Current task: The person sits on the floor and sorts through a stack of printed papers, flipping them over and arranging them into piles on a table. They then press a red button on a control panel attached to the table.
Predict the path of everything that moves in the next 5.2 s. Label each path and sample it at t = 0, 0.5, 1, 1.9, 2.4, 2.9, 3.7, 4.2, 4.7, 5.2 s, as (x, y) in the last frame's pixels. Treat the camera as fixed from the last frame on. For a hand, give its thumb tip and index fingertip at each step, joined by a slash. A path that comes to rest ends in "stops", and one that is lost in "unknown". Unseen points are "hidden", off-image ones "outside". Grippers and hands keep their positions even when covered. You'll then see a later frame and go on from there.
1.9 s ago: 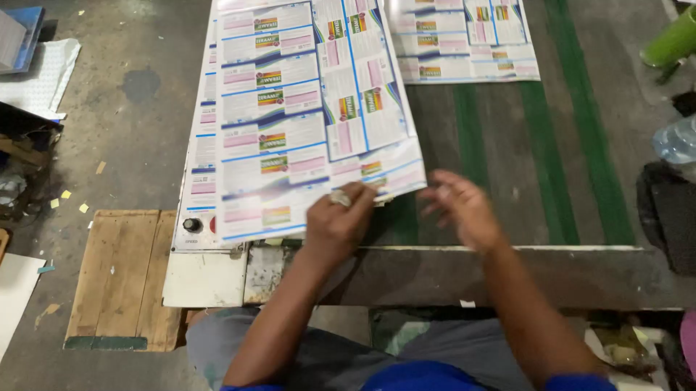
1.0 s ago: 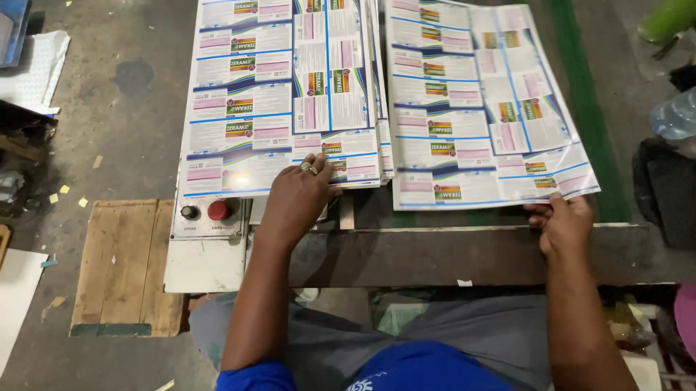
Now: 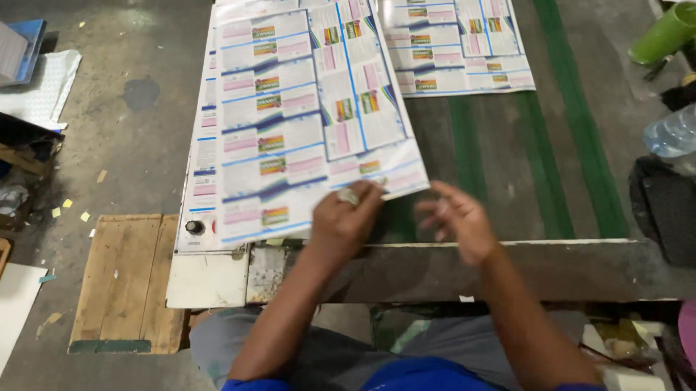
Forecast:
printed label sheet: (310, 109) (410, 141) (485, 128) (472, 55) (472, 55) hidden hidden hidden hidden hidden
printed label sheet: hidden (254, 112) (254, 112) (301, 119) (373, 163) (483, 147) (474, 97) (474, 97) hidden hidden
printed label sheet: hidden hidden hidden hidden (232, 126) (286, 117) (298, 126) (377, 145) (490, 151) (473, 99)
printed label sheet: hidden hidden hidden hidden hidden hidden hidden (239, 125) (239, 125) (290, 120)
left hand: (375, 202)/(379, 186) (373, 215)/(369, 189) (328, 202)/(326, 190) (354, 207)/(357, 199) (384, 240)/(380, 216) (321, 206)/(318, 197) (352, 211)/(356, 200) (387, 232)/(385, 211) (331, 211)/(322, 187) (321, 209)/(320, 211)
right hand: (440, 205)/(432, 186) (521, 213)/(519, 205) (559, 207)/(556, 196) (474, 203)/(467, 188) (482, 223)/(477, 216) (565, 226)/(560, 222) (462, 206)/(458, 193) (479, 216)/(473, 210) (564, 234)/(557, 228) (526, 162)/(518, 158)

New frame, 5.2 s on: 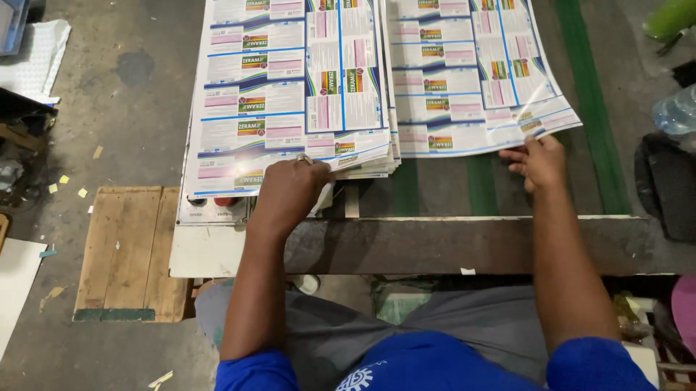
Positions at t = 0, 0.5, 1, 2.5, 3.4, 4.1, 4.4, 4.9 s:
printed label sheet: (476, 65) (483, 26) (483, 26) hidden hidden hidden hidden hidden
printed label sheet: (291, 81) (328, 96) (399, 113) (490, 52) hidden hidden hidden hidden
printed label sheet: hidden hidden (252, 94) (351, 110) (516, 138) (495, 67) (540, 45) (540, 45)
printed label sheet: hidden hidden hidden (223, 95) (223, 95) (310, 73) (330, 88) (412, 133)
left hand: (323, 176)/(322, 178) (374, 195)/(380, 179) (369, 195)/(368, 177) (393, 210)/(397, 190) (335, 166)/(338, 153) (336, 163)/(337, 157) (374, 186)/(379, 171) (367, 189)/(367, 171)
right hand: (528, 136)/(520, 132) (442, 204)/(436, 188) (502, 191)/(501, 183) (442, 205)/(433, 190) (575, 216)/(572, 207) (528, 132)/(520, 132) (460, 197)/(455, 181) (513, 204)/(512, 199)

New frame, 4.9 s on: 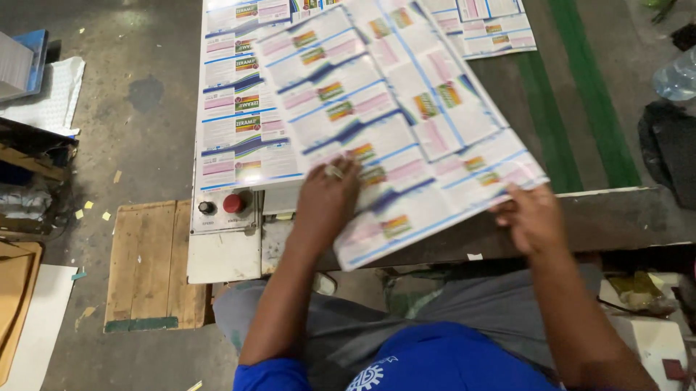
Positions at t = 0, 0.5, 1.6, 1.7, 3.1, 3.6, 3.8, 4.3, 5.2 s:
printed label sheet: (391, 125) (496, 136) (484, 45) (484, 45) hidden hidden hidden hidden hidden
printed label sheet: (241, 92) (285, 86) (349, 127) (359, 129) (460, 88) (484, 57) (484, 57) (484, 57) hidden
printed label sheet: hidden hidden (238, 105) (238, 105) (302, 105) (361, 132) (376, 138) (486, 139) (471, 73)
printed label sheet: hidden hidden hidden hidden hidden (241, 117) (241, 117) (241, 117) (304, 116)
left hand: (358, 184)/(356, 166) (318, 167)/(321, 161) (396, 219)/(397, 208) (416, 226)/(416, 212) (329, 193)/(329, 187) (429, 232)/(427, 214) (415, 228)/(410, 209) (352, 210)/(322, 170) (329, 200)/(331, 186)
right hand: (509, 185)/(508, 180) (600, 222)/(593, 215) (451, 217)/(441, 202) (431, 236)/(418, 221) (522, 156)/(513, 154) (435, 220)/(424, 211) (456, 203)/(447, 198) (570, 217)/(566, 209) (525, 167)/(535, 157)

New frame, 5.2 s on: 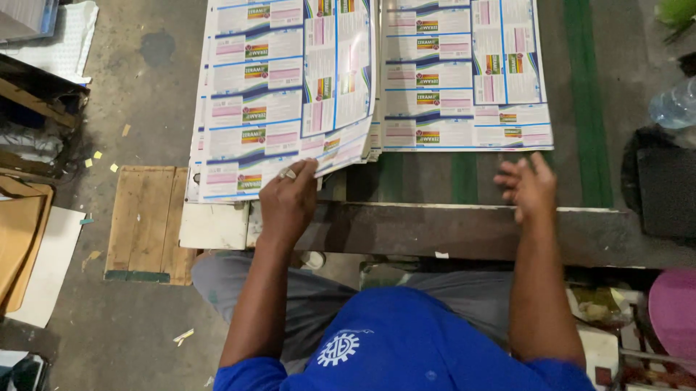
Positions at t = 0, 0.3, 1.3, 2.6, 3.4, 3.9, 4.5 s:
printed label sheet: (288, 87) (318, 99) (500, 135) (483, 48) hidden hidden hidden
printed label sheet: hidden hidden (287, 79) (342, 115) (500, 134) (472, 86) (468, 32)
printed label sheet: hidden hidden hidden (222, 89) (289, 85) (293, 91) (337, 114)
left hand: (311, 175)/(313, 161) (367, 193)/(370, 179) (311, 168)/(309, 150) (410, 223)/(410, 200) (307, 170)/(307, 154) (315, 174)/(318, 167) (399, 218)/(397, 202)
right hand: (522, 163)/(536, 153) (444, 198)/(439, 183) (578, 228)/(577, 222) (424, 199)/(417, 192) (573, 229)/(572, 222) (522, 154)/(518, 148) (427, 213)/(417, 204)

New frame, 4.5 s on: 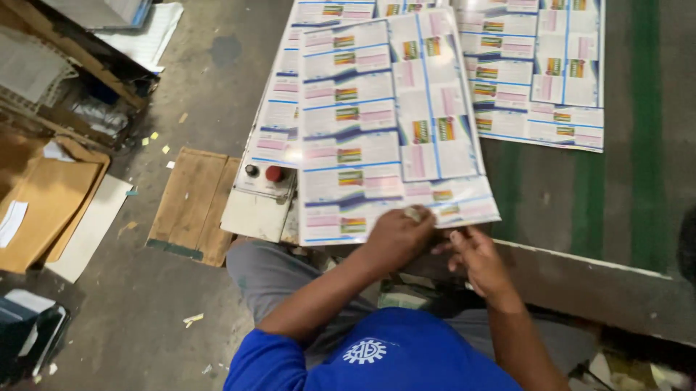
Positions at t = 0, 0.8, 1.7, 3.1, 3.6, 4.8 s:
printed label sheet: (389, 125) (540, 156) (521, 93) hidden hidden hidden
printed label sheet: (285, 81) (285, 81) (354, 91) (534, 152) (526, 97) hidden
printed label sheet: hidden hidden hidden (357, 82) (369, 92) (542, 155)
left hand: (430, 235)/(430, 218) (362, 185)/(346, 147) (349, 180)/(358, 166) (345, 167)/(345, 159) (352, 177)/(355, 169) (370, 188)/(351, 147)
right hand: (456, 235)/(447, 224) (600, 269)/(600, 265) (554, 185)/(559, 174) (574, 243)/(576, 236) (559, 169)/(555, 167) (598, 255)/(599, 248)

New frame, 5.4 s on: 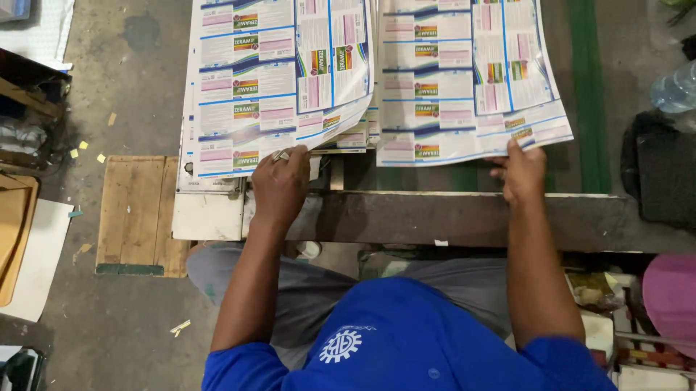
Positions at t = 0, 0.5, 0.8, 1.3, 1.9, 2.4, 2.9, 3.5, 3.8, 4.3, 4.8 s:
printed label sheet: (468, 71) (484, 36) (484, 36) hidden hidden hidden hidden hidden hidden hidden hidden
printed label sheet: (285, 71) (328, 94) (350, 105) (472, 115) (469, 83) (491, 41) (491, 41) hidden hidden hidden hidden
printed label sheet: hidden (216, 74) (216, 74) (216, 74) (285, 75) (318, 90) (387, 110) (497, 119) (475, 99) (475, 50) (475, 50)
printed label sheet: hidden hidden hidden hidden hidden (222, 76) (222, 76) (281, 67) (288, 78) (292, 82) (346, 105)
left hand: (306, 155)/(305, 152) (381, 196)/(383, 181) (396, 206)/(396, 188) (319, 165)/(290, 128) (302, 156)/(301, 151) (362, 187)/(368, 166) (334, 165)/(327, 138) (287, 150)/(288, 139) (298, 154)/(299, 146) (314, 174)/(315, 161) (406, 207)/(400, 185)
right hand: (511, 140)/(506, 136) (431, 193)/(422, 183) (442, 182)/(434, 177) (547, 201)/(542, 196) (520, 157)/(516, 151) (456, 184)/(452, 167) (484, 177)/(480, 172) (561, 209)/(557, 204) (529, 182)/(527, 174) (501, 157)/(506, 148) (425, 186)/(417, 177)

